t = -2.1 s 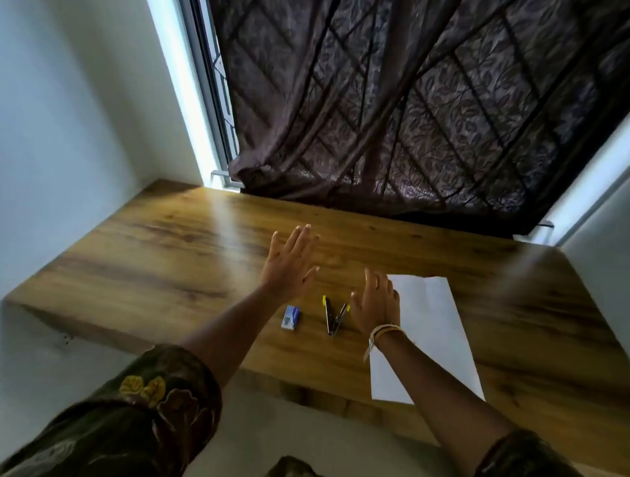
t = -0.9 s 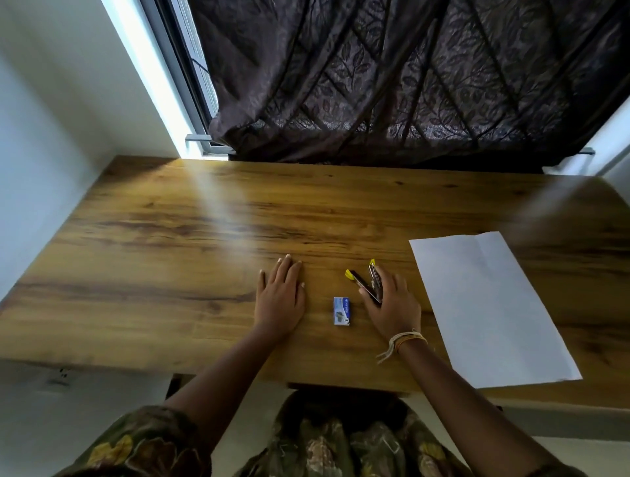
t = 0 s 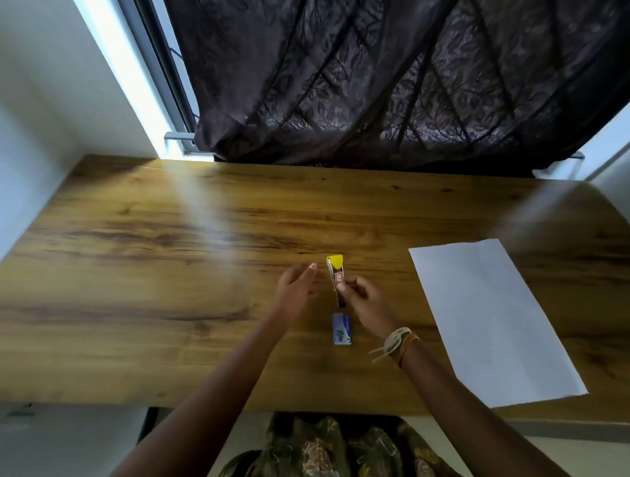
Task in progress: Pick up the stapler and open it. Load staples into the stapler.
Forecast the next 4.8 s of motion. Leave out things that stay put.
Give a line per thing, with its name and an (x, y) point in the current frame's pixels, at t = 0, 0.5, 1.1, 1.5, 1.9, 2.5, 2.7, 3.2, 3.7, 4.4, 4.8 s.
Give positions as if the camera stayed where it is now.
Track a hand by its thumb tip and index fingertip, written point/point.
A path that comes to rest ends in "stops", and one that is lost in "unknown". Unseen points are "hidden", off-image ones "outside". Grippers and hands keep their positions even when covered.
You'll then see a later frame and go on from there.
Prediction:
yellow and metal stapler: (337, 277) (304, 294) (301, 315) (301, 320) (301, 321) (299, 323) (299, 321) (299, 319) (305, 317) (317, 255) (342, 273)
left hand: (313, 266)/(321, 268) (291, 268)/(308, 271) (293, 272)/(310, 280) (295, 273)/(309, 282) (296, 278)/(309, 284) (298, 277)/(309, 291) (296, 277)/(309, 288) (297, 275)/(311, 280) (295, 274)/(309, 275) (315, 256)/(327, 263) (336, 273)/(346, 256)
right hand: (337, 285)/(333, 284) (310, 317)/(304, 305) (308, 288)/(297, 283) (307, 280)/(302, 269) (304, 297)/(298, 286) (302, 298)/(304, 297) (299, 299)/(299, 297) (321, 306)/(315, 278) (328, 275)/(316, 276) (328, 273)/(317, 271) (328, 272)/(321, 265)

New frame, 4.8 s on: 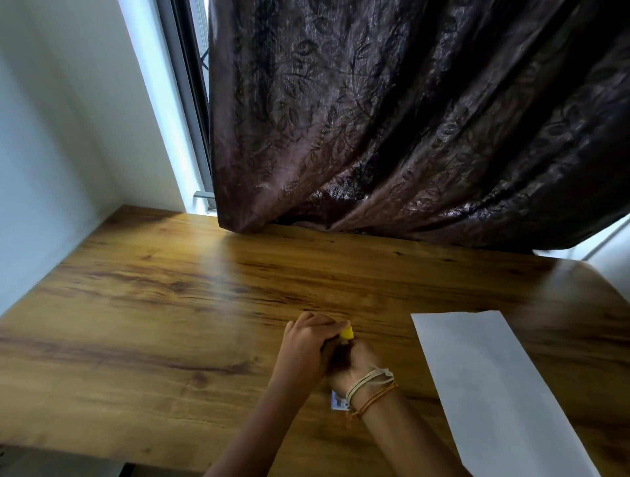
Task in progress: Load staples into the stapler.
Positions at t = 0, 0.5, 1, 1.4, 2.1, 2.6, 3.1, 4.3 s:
yellow and metal stapler: (345, 333) (316, 376) (300, 375) (291, 373) (294, 380) (292, 383) (294, 380) (288, 381)
left hand: (338, 331)/(349, 315) (312, 319)/(322, 326) (300, 318)/(317, 325) (302, 313)/(315, 328) (299, 317)/(316, 322) (288, 325)/(306, 326) (292, 321)/(304, 334) (294, 319)/(306, 330)
right hand: (331, 330)/(324, 323) (326, 331)/(316, 329) (318, 329)/(308, 311) (328, 327)/(313, 309) (331, 320)/(316, 308) (333, 323)/(326, 315) (334, 331)/(325, 328) (319, 323)/(306, 315)

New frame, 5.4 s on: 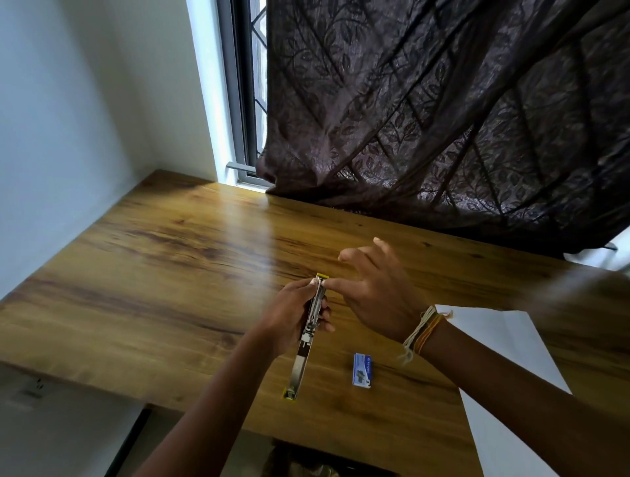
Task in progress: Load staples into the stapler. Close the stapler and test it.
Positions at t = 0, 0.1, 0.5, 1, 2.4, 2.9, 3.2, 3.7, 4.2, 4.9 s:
yellow and metal stapler: (307, 337) (306, 335) (302, 328) (316, 325) (329, 333) (303, 322) (307, 326) (319, 317) (319, 325) (308, 342)
left hand: (319, 281)/(335, 289) (319, 281)/(334, 288) (316, 279)/(332, 286) (319, 275)/(341, 279) (330, 278)/(325, 290) (295, 287)/(311, 292) (300, 291)/(316, 303) (317, 295)/(329, 300) (314, 299)/(318, 301) (311, 304)/(310, 308)
right hand: (343, 284)/(329, 279) (346, 282)/(329, 277) (350, 287)/(323, 274) (356, 284)/(344, 270) (322, 322)/(311, 312) (339, 324)/(325, 306) (350, 309)/(341, 303) (364, 287)/(365, 292) (370, 308)/(368, 304) (342, 363)/(359, 342)

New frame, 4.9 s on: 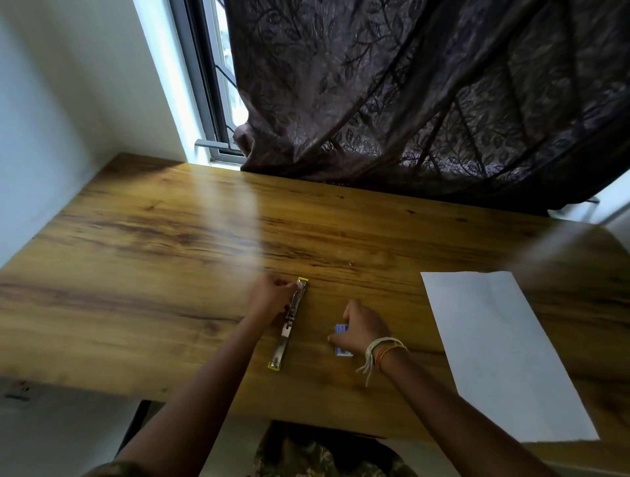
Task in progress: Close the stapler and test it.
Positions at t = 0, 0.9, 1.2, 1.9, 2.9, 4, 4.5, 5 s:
small blue staple box: (343, 340) (315, 328) (328, 327) (330, 326) (329, 302) (337, 306) stops
left hand: (295, 282)/(294, 287) (307, 313)/(330, 329) (321, 315)/(342, 328) (323, 312)/(343, 318) (332, 300)/(337, 296) (341, 306)/(339, 301) (345, 307)/(337, 304) (348, 309)/(339, 304)
right hand: (330, 339)/(346, 316) (308, 315)/(319, 312) (324, 308)/(331, 312) (336, 302)/(335, 308) (339, 313)/(342, 298) (357, 304)/(357, 300) (353, 304)/(354, 304) (349, 305)/(354, 305)

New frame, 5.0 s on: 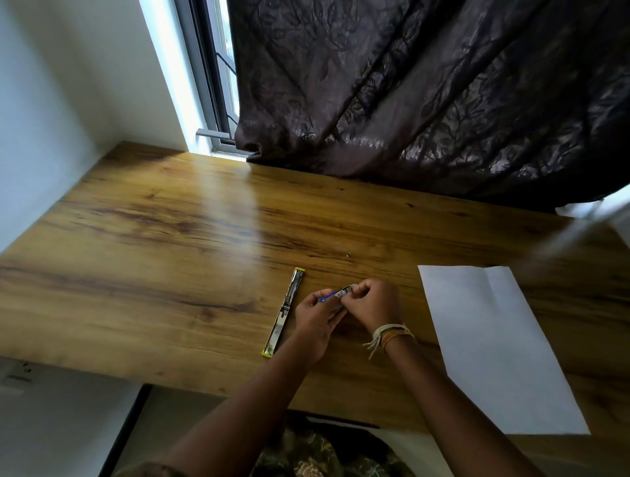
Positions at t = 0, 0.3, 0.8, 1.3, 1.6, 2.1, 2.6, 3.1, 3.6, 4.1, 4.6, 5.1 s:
small blue staple box: (336, 295) (335, 295) (335, 295) (341, 299) (344, 301) (341, 302) (340, 304) (334, 306) (347, 304) (347, 304) (347, 304) (338, 302)
strip of staples: hidden hidden hidden hidden hidden (351, 284) (347, 288) (344, 293) (342, 292) (341, 294) (338, 292) hidden
left hand: (344, 299)/(334, 294) (342, 300)/(334, 296) (340, 296)/(333, 294) (351, 306)/(341, 290) (349, 305)/(340, 287) (346, 295)/(346, 274) (348, 297)/(343, 283) (345, 303)/(343, 288) (342, 303)/(341, 288) stops
right hand: (344, 296)/(349, 296) (341, 296)/(350, 297) (344, 288)/(349, 291) (352, 290)/(356, 292) (355, 290)/(359, 293) (352, 285)/(353, 291) (349, 289)/(345, 281) (348, 288)/(343, 289) (345, 285)/(347, 288) (362, 275)/(366, 274) (356, 276)/(361, 278) (346, 293)/(351, 296)

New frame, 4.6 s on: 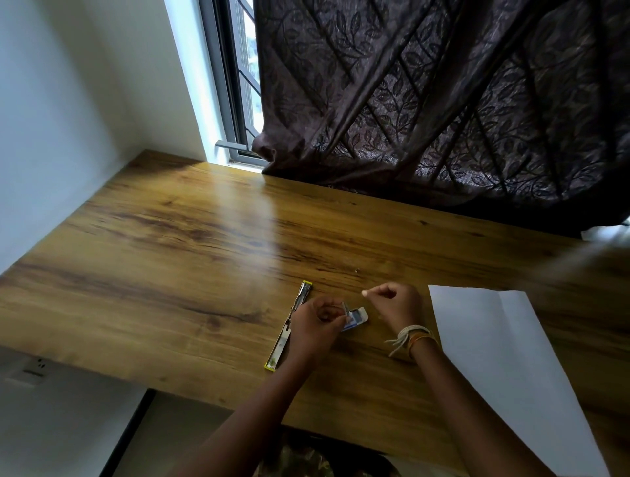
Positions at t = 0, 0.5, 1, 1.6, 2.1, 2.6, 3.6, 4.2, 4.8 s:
small blue staple box: (354, 319) (344, 319) (342, 322) (342, 323) (344, 321) (341, 323) (342, 322) (342, 321) (338, 327)
strip of staples: (345, 309) hidden hidden hidden hidden (354, 312) (383, 305) (372, 306) (315, 284)
left hand: (345, 319)/(344, 304) (350, 322)/(344, 302) (345, 331)/(339, 307) (346, 333)/(339, 309) (345, 331)/(338, 309) (345, 331)/(337, 309) (345, 329)/(336, 307) (343, 333)/(336, 318) (271, 312)/(277, 310)
right hand: (363, 293)/(369, 295) (352, 310)/(357, 313) (355, 311)/(357, 319) (356, 310)/(356, 309) (362, 308)/(361, 309) (354, 314)/(354, 311) (390, 306)/(391, 298) (369, 307)/(372, 309) (322, 285)/(318, 279)

